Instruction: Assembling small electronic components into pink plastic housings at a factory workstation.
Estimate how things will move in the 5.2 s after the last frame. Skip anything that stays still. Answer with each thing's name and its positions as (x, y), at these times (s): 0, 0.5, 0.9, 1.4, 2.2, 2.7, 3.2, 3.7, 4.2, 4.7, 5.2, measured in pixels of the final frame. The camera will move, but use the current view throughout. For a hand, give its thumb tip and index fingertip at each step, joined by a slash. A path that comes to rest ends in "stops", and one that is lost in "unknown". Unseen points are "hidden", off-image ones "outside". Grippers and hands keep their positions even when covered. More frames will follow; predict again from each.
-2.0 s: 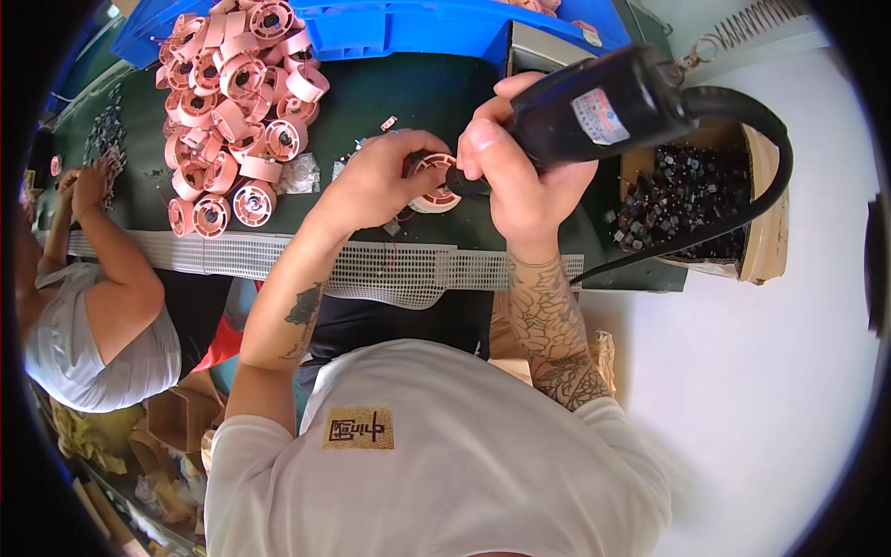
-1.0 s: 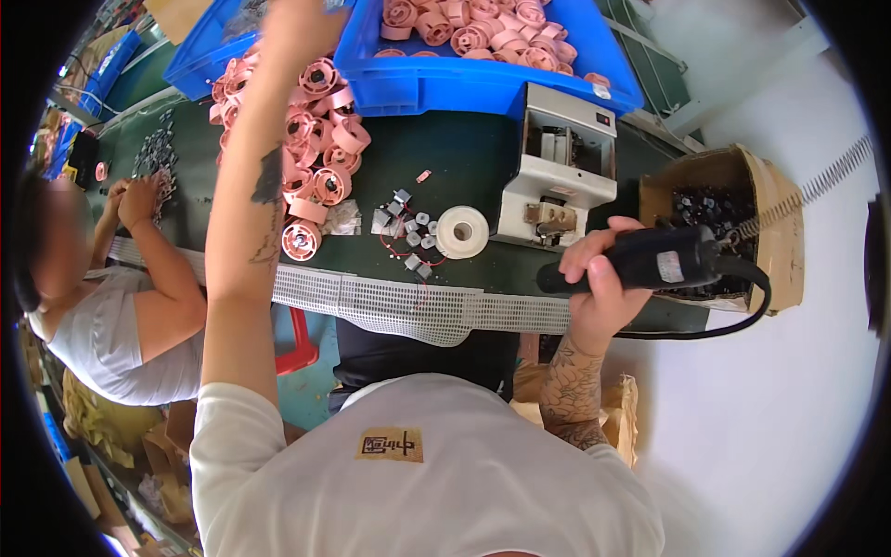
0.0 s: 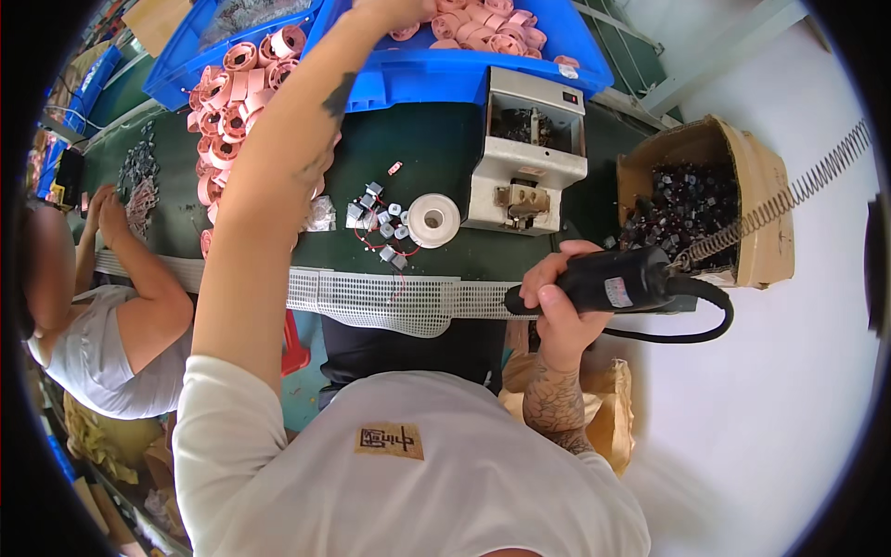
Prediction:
black electric screwdriver: (601, 281) (595, 252) (608, 260) (600, 253) (645, 206) (625, 193) (576, 165) (550, 153) (552, 157) (535, 154) (609, 201)
pink plastic housing: (404, 26) (442, 223) (431, 218) stops
small wired motor: hidden hidden hidden (392, 252) (428, 209) (432, 219) (435, 219) (435, 219) (435, 219) (433, 219) hidden
left hand: (430, 4)/outside (463, 264)/(463, 204) (433, 248)/(395, 183) (392, 250)/(391, 241) (440, 207)/(436, 194) (433, 215)/(423, 202) (438, 214)/(434, 198) (442, 214)/(437, 199) (443, 212)/(438, 198) (440, 213)/(439, 198) (429, 211)/(432, 198)
right hand: (535, 287)/(566, 240) (527, 262)/(558, 210) (548, 264)/(570, 216) (530, 261)/(561, 210) (581, 186)/(612, 157) (569, 178)/(597, 150) (497, 177)/(514, 124) (474, 166)/(488, 121) (475, 167)/(492, 124) (455, 172)/(472, 133) (547, 206)/(564, 145)

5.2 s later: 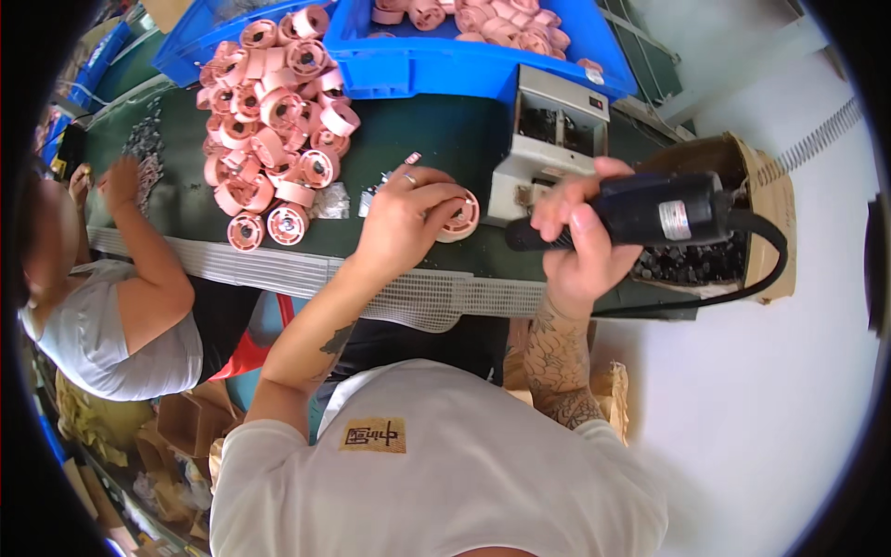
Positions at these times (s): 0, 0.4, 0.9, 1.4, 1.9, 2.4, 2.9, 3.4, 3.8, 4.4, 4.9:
black electric screwdriver: (640, 212) (653, 242) (615, 272) (625, 293) (629, 264) (636, 268) (631, 257) (668, 244) (661, 239) stops
pink plastic housing: (455, 212) (277, 48) hidden hidden hidden hidden hidden hidden hidden hidden hidden
pink plastic housing: hidden hidden hidden outside (456, 215) stops
small wired motor: hidden hidden hidden hidden hidden hidden (378, 222) (410, 194) (341, 254) (359, 227) (372, 202)
left hand: (453, 204)/(457, 191) (262, 33)/(264, 33) (437, 4)/(438, 3) outside (451, 254)/(458, 220) (386, 214)/(405, 187) (380, 245)/(383, 221) (421, 206)/(417, 182) (349, 254)/(345, 244) (375, 224)/(372, 218) (403, 196)/(401, 181)
right hand: (582, 211)/(601, 153) (604, 238)/(630, 196) (545, 274)/(583, 229) (565, 292)/(600, 248) (577, 265)/(600, 219) (589, 268)/(611, 224) (576, 257)/(605, 212) (613, 235)/(641, 192) (612, 232)/(631, 189) stops

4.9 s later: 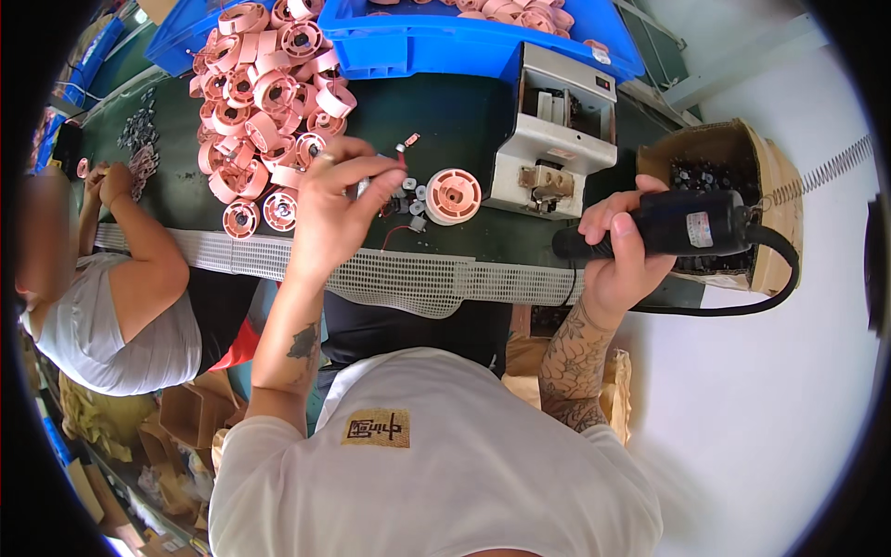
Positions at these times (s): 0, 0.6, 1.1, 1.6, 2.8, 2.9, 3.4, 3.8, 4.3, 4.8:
black electric screwdriver: (668, 226) (674, 192) (655, 182) (669, 201) (565, 138) (565, 139) (661, 203) (656, 227) (626, 257) (623, 251)
small wired motor: (363, 187) (439, 186) (454, 194) (453, 193) hidden hidden (449, 192) hidden hidden hidden
left hand: (396, 179)/(394, 164) (454, 188)/(465, 173) (457, 187)/(466, 155) (449, 185)/(438, 141) (453, 186)/(455, 166) (453, 187)/(456, 168) (445, 174)/(446, 163) (208, 14)/(197, 17) outside outside
right hand: (621, 216)/(639, 172) (615, 165)/(649, 139) (595, 169)/(622, 140) (589, 192)/(623, 147) (476, 153)/(499, 105) (476, 154)/(497, 107) (602, 202)/(620, 136) (601, 226)/(625, 176) (566, 260)/(601, 213) (577, 248)/(597, 207)

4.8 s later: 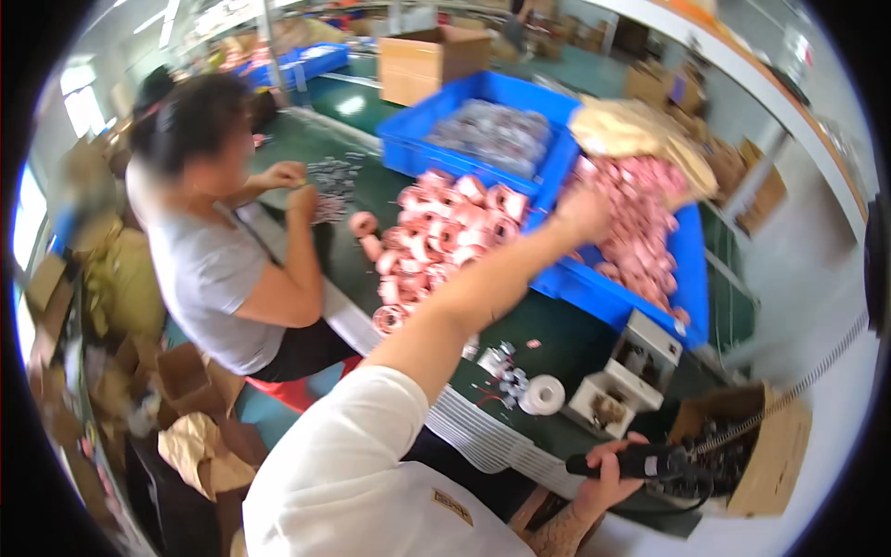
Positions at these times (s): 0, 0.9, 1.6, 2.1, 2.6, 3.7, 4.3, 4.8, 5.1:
black electric screwdriver: (638, 462) (641, 444) (709, 351) (707, 379) (720, 397) (707, 403) (697, 405) (690, 420) (682, 417)
pink plastic housing: hidden (567, 379) (557, 386) (549, 392) stops
small wired motor: hidden hidden hidden hidden hidden (517, 384) (553, 392) (545, 390) (546, 391)
left hand: (601, 219)/(595, 195) (575, 400)/(570, 360) (578, 389)/(566, 356) (523, 408)/(523, 366) (503, 412)/(509, 384) (515, 389)/(521, 376) (546, 393)/(560, 375) (551, 388)/(554, 374) (553, 389)/(556, 377)
right hand: (609, 452)/(633, 431) (632, 437)/(647, 404) (782, 343)/(739, 279) (767, 387)/(734, 335) (761, 409)/(746, 346) (772, 422)/(744, 354) (765, 421)/(717, 369) (726, 464)/(695, 377) (717, 461)/(684, 380)

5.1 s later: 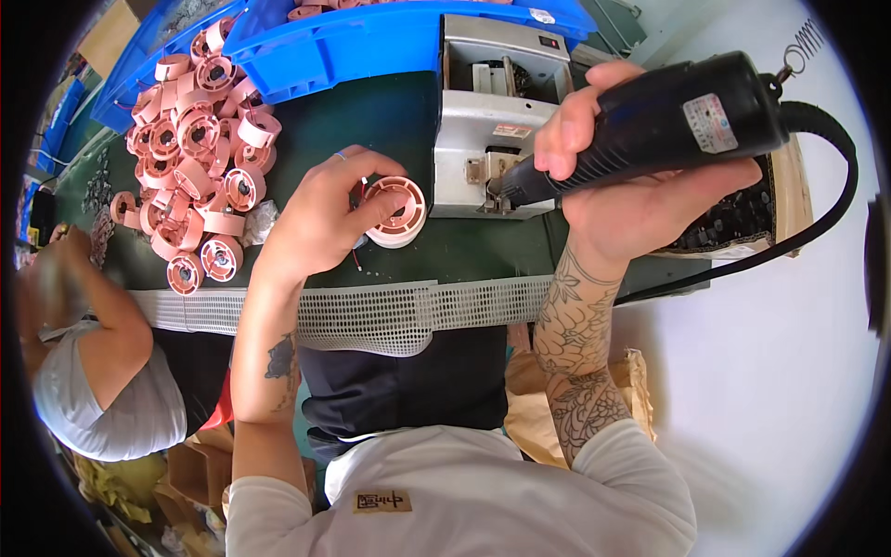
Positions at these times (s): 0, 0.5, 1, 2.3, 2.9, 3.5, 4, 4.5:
black electric screwdriver: (651, 125) (643, 133) (660, 139) (643, 128) (510, 80) (489, 76) (491, 82) (655, 202)
left hand: (400, 199)/(395, 180) (396, 198)/(395, 179) (397, 198)/(399, 178) (401, 199)/(407, 186) (404, 202)/(414, 184) (399, 205)/(412, 186) (398, 205)/(412, 184) (385, 189)/(378, 173)
right hand: (760, 193)/(609, 53) (761, 200)/(609, 51) (773, 229)/(627, 59) (764, 193)/(604, 64) (767, 167)/(389, 16) (728, 64)/(346, 52) (646, 74)/(386, 47) (751, 255)/(599, 133)

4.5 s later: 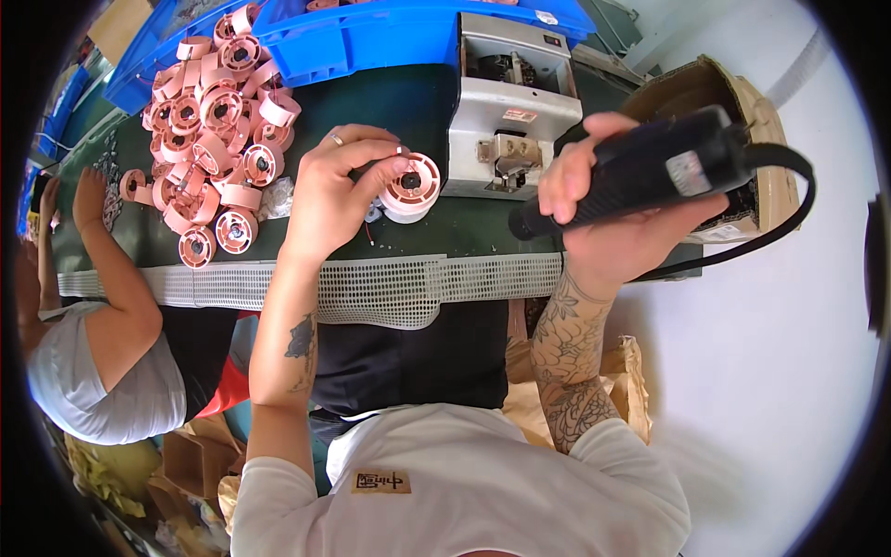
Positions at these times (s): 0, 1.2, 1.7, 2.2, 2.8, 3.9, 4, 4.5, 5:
black electric screwdriver: (643, 168) (706, 92) outside outside outside (737, 45) (735, 40) (736, 47) (729, 64)
pink plastic housing: hidden hidden hidden hidden hidden hidden hidden outside (385, 5)
left hand: (402, 163)/(396, 150) outside (464, 138)/(465, 100) (451, 131)/(447, 107) (457, 126)/(445, 109) outside outside (350, 24)/(361, 1) (394, 40)/(382, 15)
right hand: (731, 215)/(595, 111) (790, 155)/(686, 15) (775, 60)/outside (772, 52)/outside (775, 57)/outside (805, 93)/outside (808, 96)/outside (814, 102)/outside (817, 109)/outside

